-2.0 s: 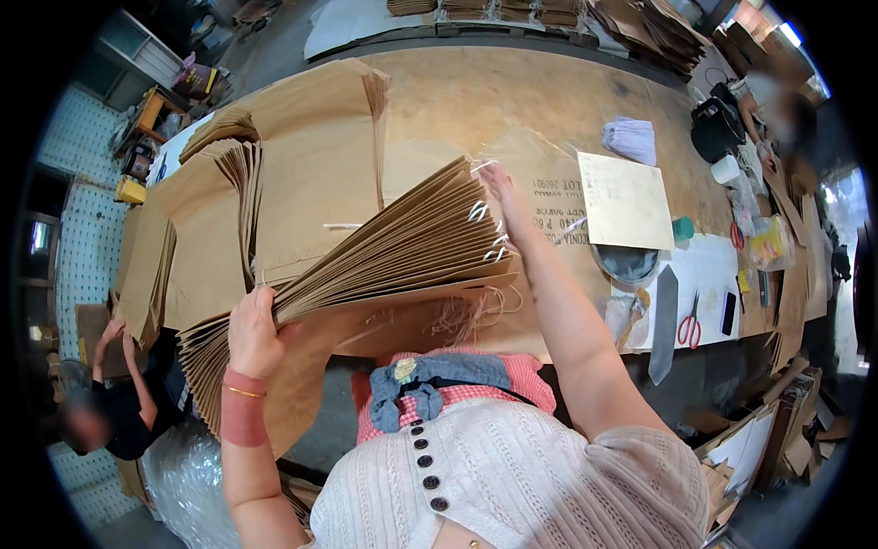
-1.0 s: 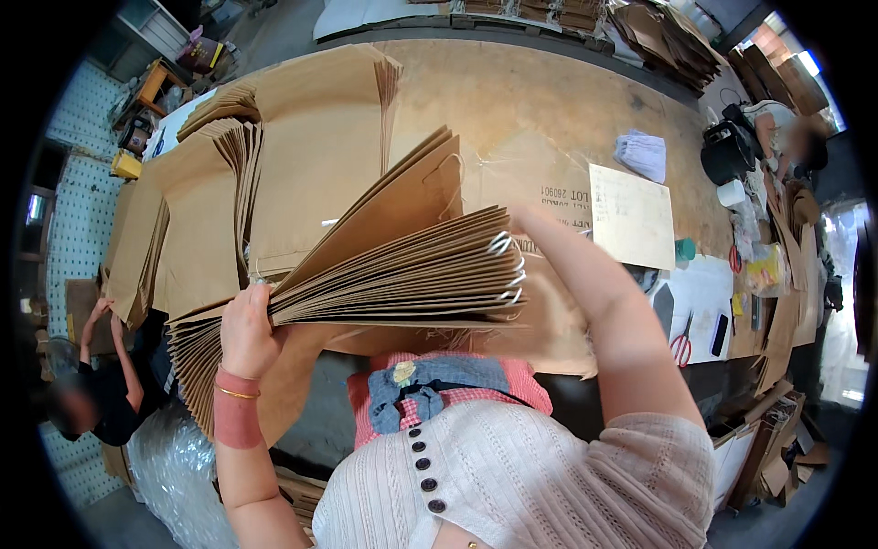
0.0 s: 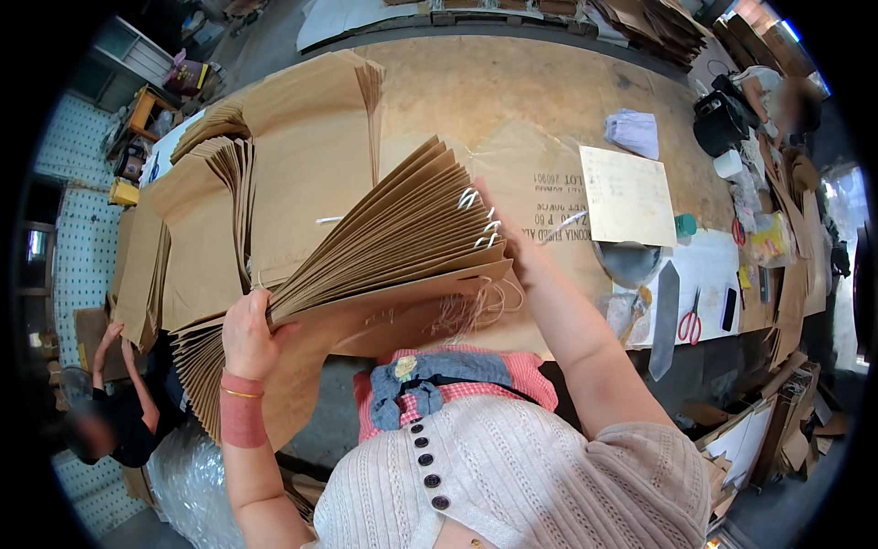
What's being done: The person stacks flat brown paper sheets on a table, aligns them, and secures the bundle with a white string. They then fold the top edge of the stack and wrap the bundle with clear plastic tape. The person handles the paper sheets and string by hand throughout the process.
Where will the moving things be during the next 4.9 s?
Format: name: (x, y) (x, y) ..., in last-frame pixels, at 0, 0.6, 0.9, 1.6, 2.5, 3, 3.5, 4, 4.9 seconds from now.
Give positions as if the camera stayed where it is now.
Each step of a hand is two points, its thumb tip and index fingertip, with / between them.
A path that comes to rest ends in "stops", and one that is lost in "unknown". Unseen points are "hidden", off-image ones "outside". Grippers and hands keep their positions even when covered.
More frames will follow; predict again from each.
stack of brown paper bags: (350, 268) (348, 284) (350, 284) (314, 314) (365, 343) (364, 353) (325, 354) (332, 348) (298, 374)
left hand: (290, 325)/(268, 298) (287, 326)/(264, 304) (287, 325)/(264, 305) (297, 317)/(277, 314) (284, 353)/(284, 349) (298, 343)/(295, 338) (306, 417)/(245, 390) (292, 453)/(261, 430) (279, 440)/(276, 435)
right hand: (487, 170)/(460, 174) (532, 217)/(490, 195) (519, 218)/(480, 201) (332, 287)/(310, 262) (517, 312)/(504, 300) (348, 345)/(337, 326) (332, 352)/(322, 337) (338, 344)/(327, 328) (340, 342)/(323, 328)

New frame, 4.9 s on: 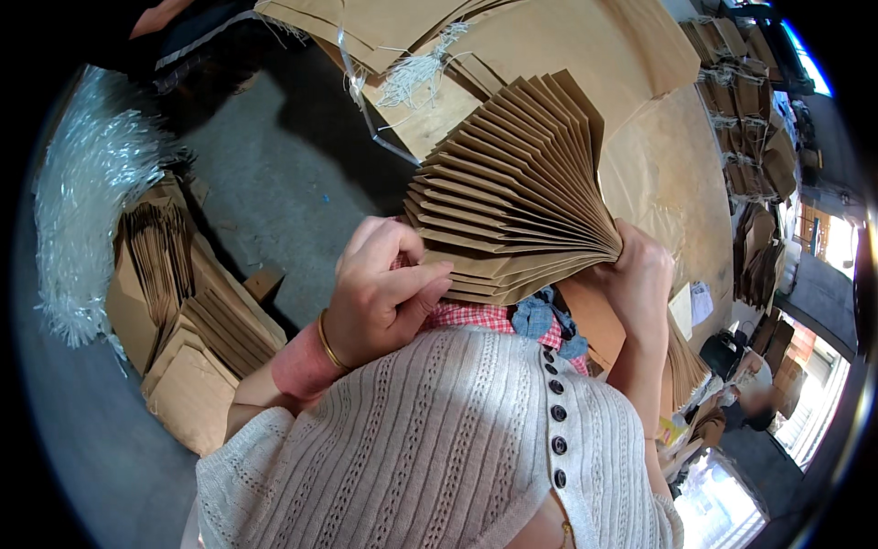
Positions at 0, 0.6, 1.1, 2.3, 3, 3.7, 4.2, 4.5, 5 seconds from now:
stack of brown paper bags: (576, 254) (580, 250) (579, 250) (575, 257) (573, 258) (611, 286) (624, 314) (665, 367) (697, 285)
left hand: (441, 281)/(440, 268) (446, 245)/(453, 227) (465, 214)/(473, 183) (490, 166)/(492, 160) (515, 154)/(505, 150) (554, 253)/(602, 200) (532, 186)/(536, 191) (729, 230)/(739, 234) (743, 197)/(751, 210)
right hand: (596, 258)/(616, 244) (598, 258)/(613, 238) (591, 258)/(607, 236) (583, 268)/(601, 237) (589, 267)/(602, 240) (586, 251)/(586, 248) (645, 393)/(651, 388) (610, 456)/(624, 446) (580, 354)/(584, 351)

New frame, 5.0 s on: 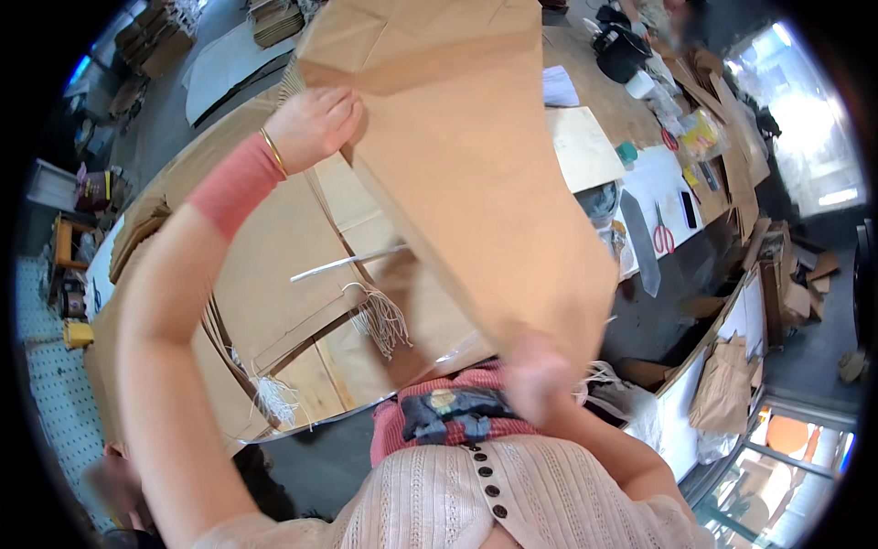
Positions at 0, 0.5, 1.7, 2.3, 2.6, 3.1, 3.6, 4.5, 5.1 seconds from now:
stack of brown paper bags: (473, 185) (419, 222) (419, 222) (419, 222) (419, 222) (419, 222) (421, 183) stops
single flat brown paper bag: (268, 247) (275, 250) (243, 248) (345, 237) (450, 236) (431, 236) (427, 227) stops
left hand: (342, 124)/(358, 107) (330, 368)/(317, 363) (215, 432)/(204, 412) (321, 426)/(313, 418) (458, 370)/(457, 363) (434, 371)/(443, 378) (369, 155)/(356, 118) (329, 128)/(319, 122) (332, 132)/(323, 124)
right hand: (517, 362)/(518, 353) (390, 308)/(395, 305) (306, 302)/(313, 300) (432, 120)/(429, 111) (500, 161)/(495, 157) (470, 158)/(470, 155) (432, 111)/(438, 73) (414, 78)/(420, 75) (420, 95)/(421, 86)

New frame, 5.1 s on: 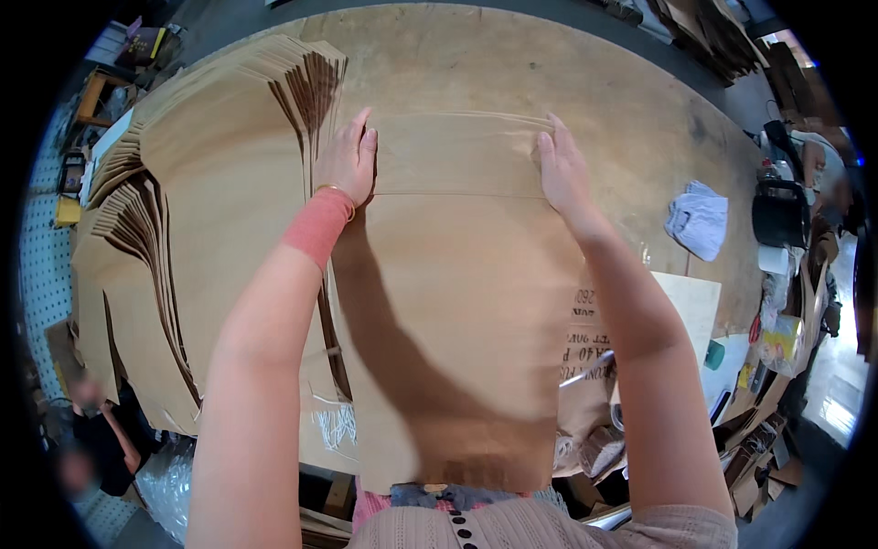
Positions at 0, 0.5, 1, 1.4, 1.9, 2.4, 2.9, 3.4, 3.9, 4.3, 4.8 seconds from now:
stack of brown paper bags: (460, 302) (450, 263) (456, 298) (447, 312) (447, 325) (451, 360) (443, 360) (446, 349) (479, 344) (482, 381) (482, 371)
single flat brown paper bag: (460, 302) (452, 280) (456, 294) (446, 306) (444, 317) (447, 346) (441, 353) (445, 345) (479, 338) (481, 374) (481, 369)
left hand: (372, 133)/(367, 109) (370, 137)/(357, 121) (338, 134)/(326, 133) (306, 198)/(320, 208) (326, 286)/(324, 284) (333, 357)/(317, 336) (353, 396)/(354, 402) (349, 394)/(345, 397) (386, 415)/(376, 405) (407, 445)/(375, 415) (423, 464)/(428, 424)
right hand: (544, 136)/(551, 115) (539, 140)/(543, 121) (534, 128)/(538, 95) (582, 207)/(597, 190) (529, 321)/(548, 310) (544, 344)/(553, 330) (515, 418)/(540, 403) (522, 408)/(537, 405) (555, 403)/(555, 397) (551, 426)/(581, 402) (515, 458)/(517, 433)

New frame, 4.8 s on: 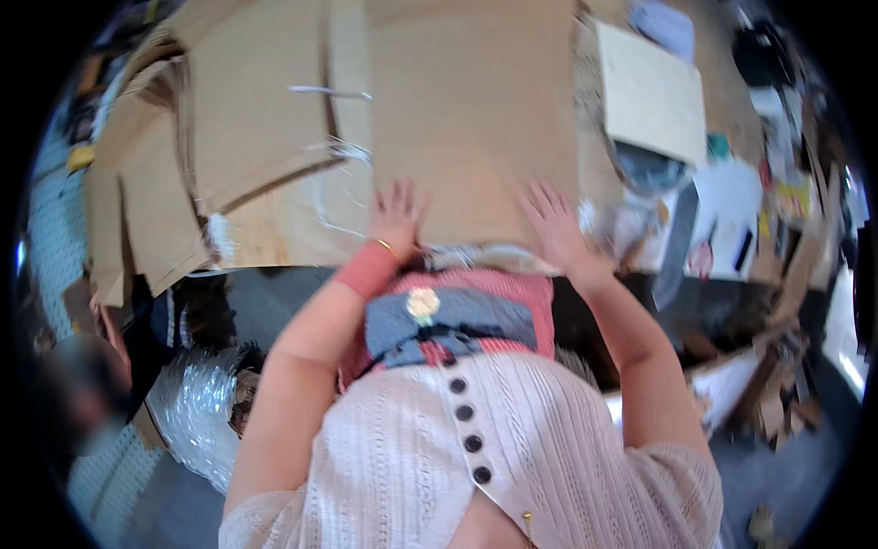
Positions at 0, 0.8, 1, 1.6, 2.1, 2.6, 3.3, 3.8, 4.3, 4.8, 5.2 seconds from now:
stack of brown paper bags: (473, 103) (479, 73) stops
single flat brown paper bag: (473, 103) (489, 70) stops
stack of brown paper bags: (254, 89) (295, 68) (299, 71) (282, 138) (296, 161) (267, 164) (251, 208) (272, 175) (273, 182) (273, 151) (271, 145)
left hand: (425, 252)/(428, 189) (222, 146)/(225, 153) (219, 136)/(226, 147) (207, 208)/(211, 202) (218, 184)/(227, 182) (272, 222)/(284, 222) (141, 180)/(137, 169) (157, 171)/(160, 144) (177, 211)/(177, 173) (183, 208)/(184, 161) (187, 195)/(187, 159)
right hand: (527, 240)/(523, 192) (335, 111)/(372, 107) (342, 104)/(375, 105) (328, 191)/(348, 173) (320, 144)/(349, 133) (193, 261)/(194, 255) (230, 322)/(227, 317) (239, 272)/(242, 264) (323, 358)/(379, 343) (379, 325)/(402, 268) (378, 304)/(386, 255)

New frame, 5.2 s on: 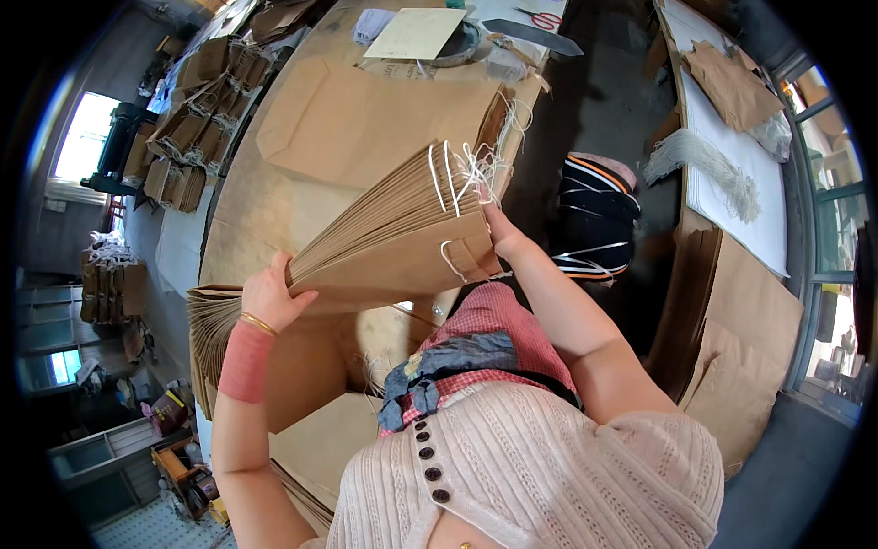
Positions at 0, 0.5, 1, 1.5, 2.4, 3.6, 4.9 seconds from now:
stack of brown paper bags: (343, 268) (344, 276) (344, 278) (348, 277) (346, 272) (348, 312) (304, 325)
left hand: (309, 295)/(288, 259) (303, 304)/(286, 272) (307, 300)/(290, 268) (313, 293)/(289, 269) (308, 299)/(290, 279) (289, 348)/(281, 340) (330, 403)/(281, 375)
right hand: (473, 182)/(452, 185) (520, 206)/(527, 187) (488, 318)/(448, 283) (510, 263)/(509, 257) (497, 169)/(459, 157) (470, 209)/(452, 196) (310, 315)/(300, 298)

